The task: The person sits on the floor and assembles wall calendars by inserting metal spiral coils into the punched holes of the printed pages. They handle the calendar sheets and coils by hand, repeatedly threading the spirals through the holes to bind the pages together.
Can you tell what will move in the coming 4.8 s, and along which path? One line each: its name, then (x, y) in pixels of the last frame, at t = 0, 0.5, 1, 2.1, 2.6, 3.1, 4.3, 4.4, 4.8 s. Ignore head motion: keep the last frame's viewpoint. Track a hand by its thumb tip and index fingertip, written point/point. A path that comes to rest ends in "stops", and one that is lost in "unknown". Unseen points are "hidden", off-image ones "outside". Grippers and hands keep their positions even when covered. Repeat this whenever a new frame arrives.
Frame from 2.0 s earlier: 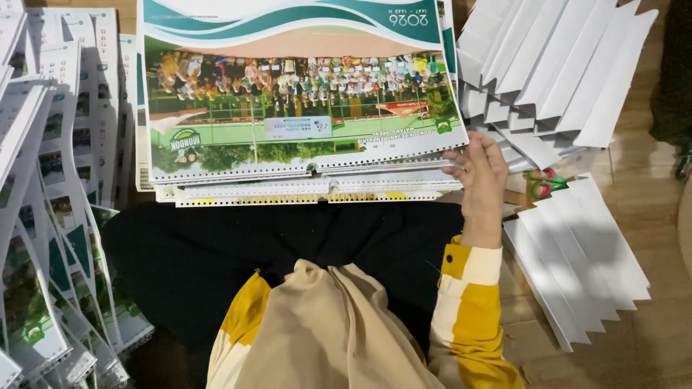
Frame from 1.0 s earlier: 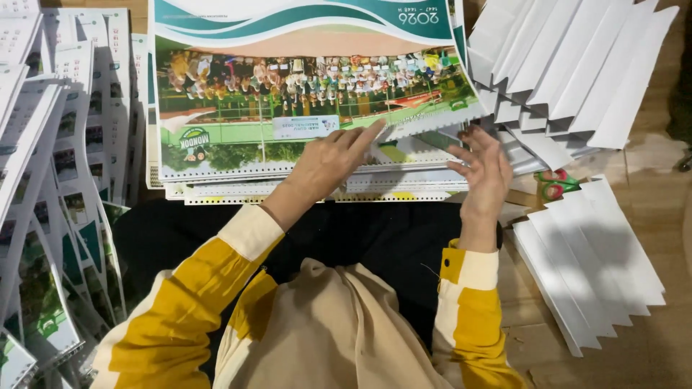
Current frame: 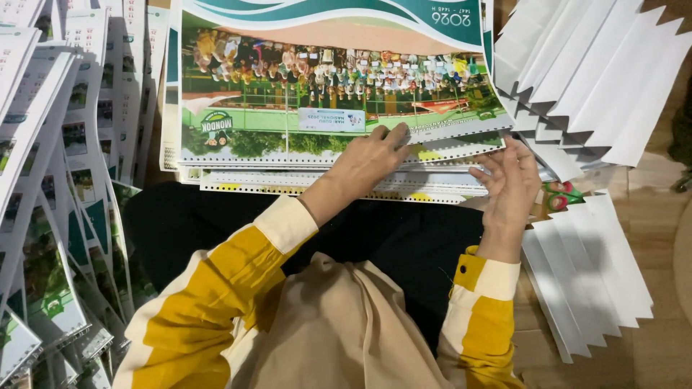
2026 wall calendar page set: (335, 73) (339, 67) (338, 73) (343, 77) (360, 68) (346, 99) (334, 77) (338, 76) (349, 72)
left hand: (384, 161)/(403, 148) (392, 134)/(443, 122) (399, 168)/(411, 146) (396, 140)/(421, 133) (326, 18)/outside (402, 177)/(469, 191) (397, 145)/(413, 136) (397, 137)/(411, 132) (405, 139)/(402, 133)
right hand: (512, 150)/(506, 142) (507, 161)/(501, 152) (514, 149)/(508, 142) (516, 150)/(512, 136) (487, 161)/(487, 146) (496, 161)/(496, 146) (497, 150)/(490, 142) (508, 150)/(488, 139) (534, 149)/(481, 132)

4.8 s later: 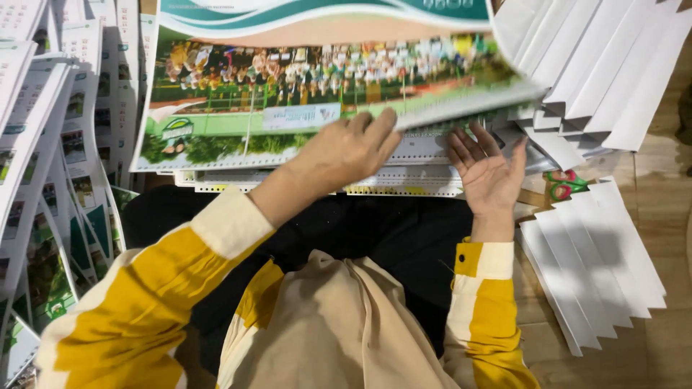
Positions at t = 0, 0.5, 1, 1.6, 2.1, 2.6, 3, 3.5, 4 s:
2026 wall calendar page set: (330, 70) (325, 129) (320, 128) (351, 116) (391, 34) (367, 44) (338, 105) (337, 109) (339, 116)
left hand: (389, 135)/(387, 129) (386, 276)/(422, 279) (189, 224)/(164, 213) (189, 138)/(184, 114) (194, 33)/(135, 2) (185, 75)/(136, 53) (216, 152)/(201, 129) (209, 207)/(173, 167) (216, 221)/(187, 181)
right hand: (526, 140)/(472, 125) (462, 172)/(463, 151) (459, 162)/(463, 147) (494, 122)/(493, 107) (525, 76)/(565, 64) (477, 114)/(496, 102) (474, 161)/(486, 146) (472, 195)/(500, 160) (469, 202)/(499, 164)

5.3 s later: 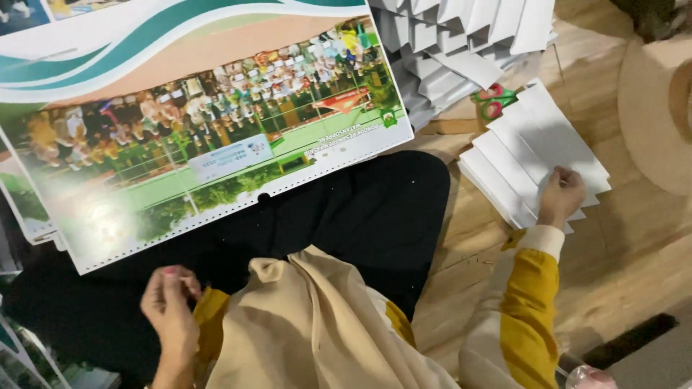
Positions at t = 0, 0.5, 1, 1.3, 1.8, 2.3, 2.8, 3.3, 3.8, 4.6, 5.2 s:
2026 wall calendar page set: (195, 108) (195, 108) (195, 108) (195, 108) (195, 108) (195, 101) (197, 98) (203, 94) (213, 85) (224, 87) (223, 87)
white metal spiral coil: hidden hidden (355, 194) (261, 241) (212, 232) (195, 228) (193, 228) (192, 226) (198, 225) (199, 227) (191, 234)
left hand: (170, 272)/(186, 278) (249, 254)/(255, 253) (296, 261)/(289, 234) (230, 247)/(234, 237) (163, 255)/(161, 241) (145, 246)/(152, 244) (144, 245)/(152, 248) (141, 240)/(148, 247) (139, 246)/(144, 247) (139, 243)/(141, 246) (168, 229)/(168, 245)
right hand: (557, 171)/(553, 168) (519, 172)/(529, 166) (398, 193)/(387, 182) (242, 255)/(229, 239) (282, 203)/(279, 199) (264, 198)/(267, 201) (256, 201)/(264, 204) (252, 197)/(261, 204) (251, 200)/(261, 205) (249, 197)/(264, 210) (301, 175)/(298, 187)

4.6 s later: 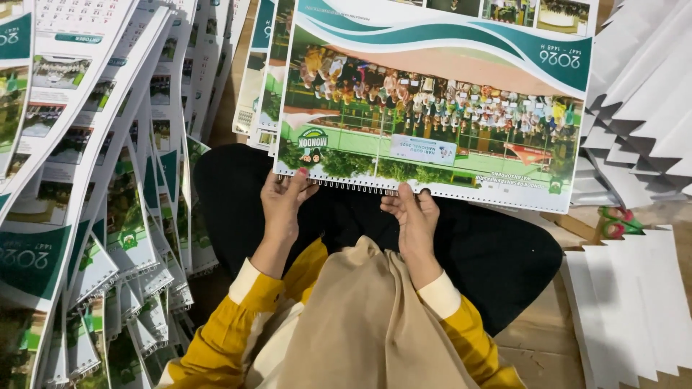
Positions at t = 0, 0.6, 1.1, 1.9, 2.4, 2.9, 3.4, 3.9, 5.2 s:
2026 wall calendar page set: (435, 95) (434, 94) (415, 95) (419, 102) stops
white metal spiral coil: (344, 186) (344, 187) (327, 184) (344, 181) stops
left hand: (302, 172)/(299, 175) (336, 174)/(325, 185) (417, 196)/(410, 198) (426, 208)/(425, 207) (421, 208)/(425, 210) (421, 209)/(423, 212) (420, 212)/(423, 213) (418, 212)/(420, 213) (452, 221)/(450, 209)
right hand: (404, 185)/(407, 201) (453, 191)/(441, 198) (506, 198)/(490, 201) (630, 272)/(649, 272) (632, 267)/(649, 270) (634, 267)/(646, 268) (635, 269)/(647, 266) (635, 271)/(653, 268) (529, 221)/(520, 212)

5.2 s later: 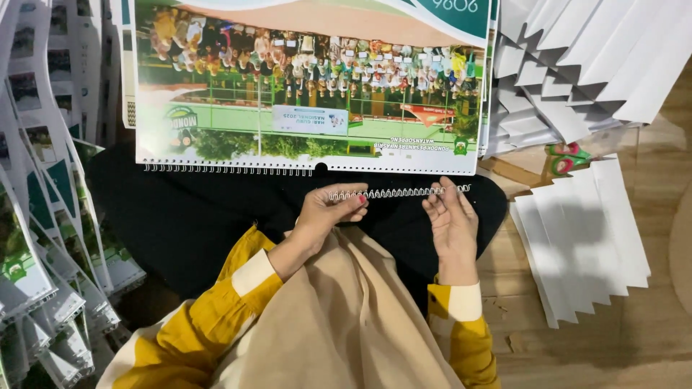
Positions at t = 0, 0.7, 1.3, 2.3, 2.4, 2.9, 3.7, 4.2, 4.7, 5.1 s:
white metal spiral coil: (400, 193) (406, 208) (396, 204) (401, 177) stops
left hand: (363, 199)/(364, 186) (405, 234)/(407, 196) (383, 202)/(389, 194) (379, 171)/(382, 184) (376, 172)/(380, 183) (372, 171)/(375, 180) (369, 170)/(366, 178) (359, 175)/(343, 180) (357, 170)/(348, 176) (351, 164)/(340, 181)
right hand: (451, 190)/(444, 180) (400, 225)/(413, 207) (442, 197)/(423, 187) (445, 176)/(438, 183) (445, 175)/(437, 183) (438, 175)/(432, 181) (437, 175)/(439, 174) (434, 173)/(435, 168) (449, 175)/(440, 178) (453, 174)/(453, 178)

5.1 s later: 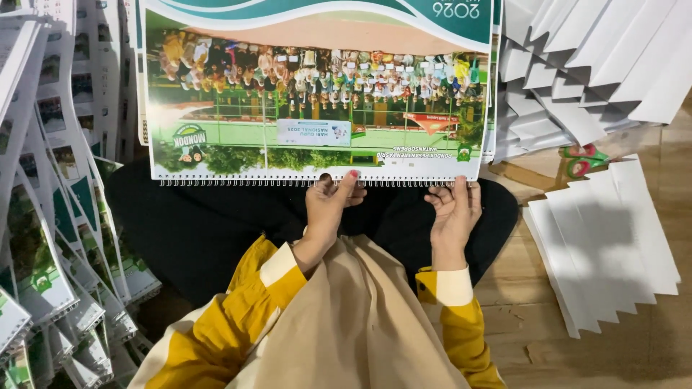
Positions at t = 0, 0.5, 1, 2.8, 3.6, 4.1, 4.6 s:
2026 wall calendar page set: (317, 84) (290, 73) (277, 67) outside outside hidden hidden
2026 wall calendar page set: hidden (449, 83) (449, 83) (449, 83) (329, 36) (341, 23) (339, 36)
white metal spiral coil: (239, 183) (167, 170) (72, 175) hidden hidden hidden hidden
white metal spiral coil: (403, 184) (334, 212) (227, 266) hidden hidden hidden hidden
left hand: (355, 171)/(345, 188) (305, 184)/(304, 189) (149, 197)/(136, 191) unknown
right hand: (460, 178)/(459, 182) (392, 219)/(397, 218) (322, 217)/(320, 200) (470, 152)/(473, 138) (493, 134)/(497, 117) (518, 130)/(520, 92) (498, 145)/(485, 120)

